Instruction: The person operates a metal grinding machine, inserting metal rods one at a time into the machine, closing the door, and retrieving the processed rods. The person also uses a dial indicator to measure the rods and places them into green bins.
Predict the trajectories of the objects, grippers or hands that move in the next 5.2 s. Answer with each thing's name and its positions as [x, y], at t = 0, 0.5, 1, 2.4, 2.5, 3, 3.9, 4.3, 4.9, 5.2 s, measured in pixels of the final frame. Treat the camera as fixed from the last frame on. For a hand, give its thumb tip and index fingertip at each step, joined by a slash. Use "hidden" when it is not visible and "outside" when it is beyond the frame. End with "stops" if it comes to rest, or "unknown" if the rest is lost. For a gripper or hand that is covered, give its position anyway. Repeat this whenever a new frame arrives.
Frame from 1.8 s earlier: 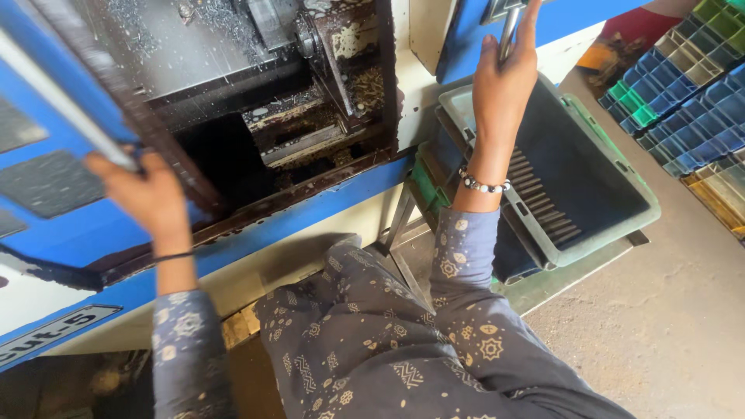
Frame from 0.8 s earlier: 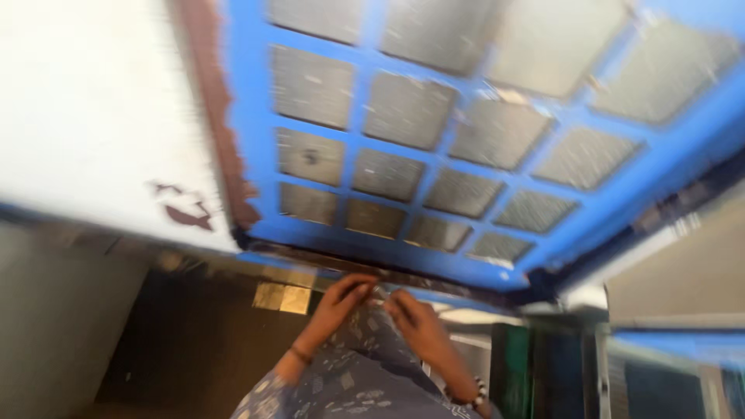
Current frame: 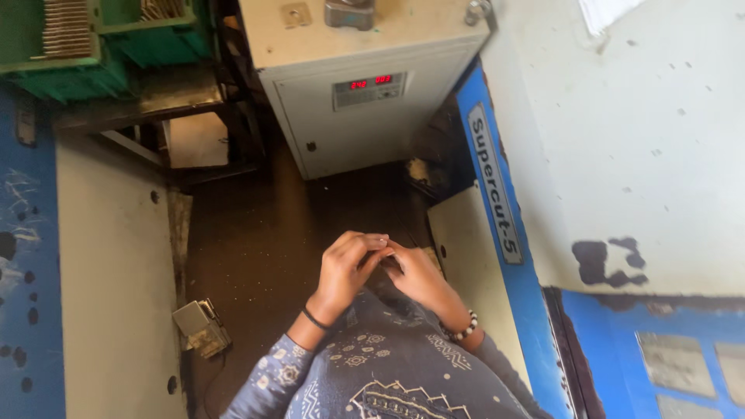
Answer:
shiny machined metal rod: [438, 182] outside outside outside outside outside [318, 19] [316, 19] [300, 8] [305, 7]
small dark slotted snap gauge: hidden outside outside outside outside outside outside outside [284, 11] outside
left hand: [390, 250]/[382, 240] [335, 131]/[321, 110] [334, 93]/[328, 80] [286, 90]/[286, 78] [284, 88]/[284, 77] [282, 79]/[282, 68] [290, 1]/outside outside [281, 7]/[291, 11] outside/[293, 1]
right hand: [386, 265]/[379, 243] [367, 0]/outside outside outside outside outside [319, 32]/[320, 36] [318, 23]/[319, 38] [302, 13]/[302, 21] [309, 11]/[309, 13]

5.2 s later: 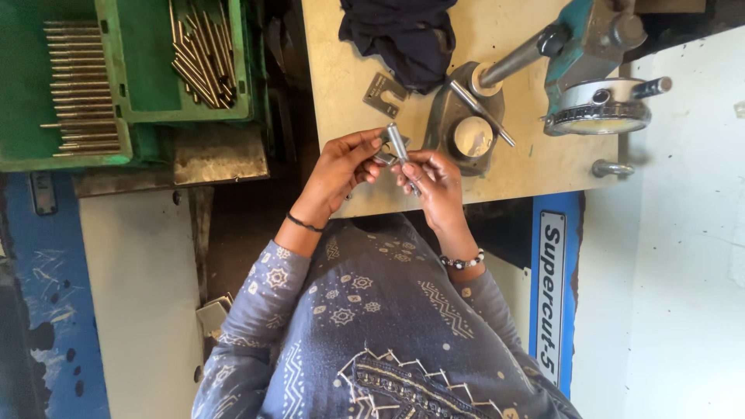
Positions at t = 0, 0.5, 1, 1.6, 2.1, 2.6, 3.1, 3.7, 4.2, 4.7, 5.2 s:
shiny machined metal rod: [403, 156] [395, 158] [395, 163] [419, 152] [418, 163] [406, 158] [381, 172] [415, 163] [346, 149] [235, 219] [35, 323]
small dark slotted snap gauge: [385, 151] [384, 158] [392, 157] [370, 151] [352, 147] stops
larger dark slotted snap gauge: [385, 94] [385, 94] [385, 94] [385, 94] [356, 104] [337, 110] [370, 172] [355, 125] [369, 110] stops
left hand: [376, 143]/[387, 136] [375, 143]/[389, 137] [379, 149]/[391, 148] [377, 122]/[374, 94] [348, 120]/[355, 77] [334, 109]/[337, 103] [367, 143]/[383, 157] [347, 110]/[348, 102] [343, 152]/[358, 140] [225, 196]/[239, 209] outside/[29, 293]
right hand: [408, 167]/[406, 161] [401, 171]/[403, 168] [391, 174]/[399, 174] [421, 157]/[409, 165] [426, 162]/[409, 165] [407, 166]/[402, 156] [390, 179]/[385, 183] [423, 174]/[411, 177] [361, 187]/[355, 153] [247, 202]/[236, 190] [200, 74]/[201, 57]

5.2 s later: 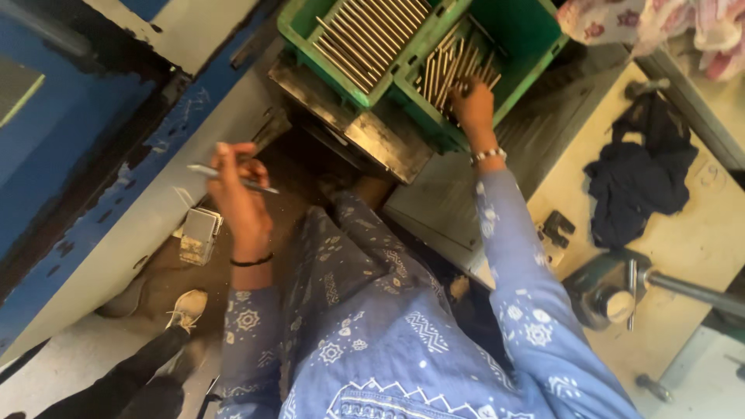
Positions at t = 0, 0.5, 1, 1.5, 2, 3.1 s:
shiny machined metal rod: [233, 178] [87, 83] [74, 69] [95, 51] [101, 49] [121, 47]
dull unmachined metal rod: hidden hidden hidden hidden [337, 104] [19, 117]
left hand: [222, 146]/[245, 151] [89, 47]/[83, 46] [83, 40]/[83, 38] [111, 41]/[140, 51] [118, 40]/[145, 71] [128, 33]/[152, 63]
right hand: [451, 91]/[462, 81] [423, 87]/[441, 87] [431, 80]/[448, 74] [440, 98]/[439, 96] [320, 125]/[319, 110] [22, 153]/[20, 151]

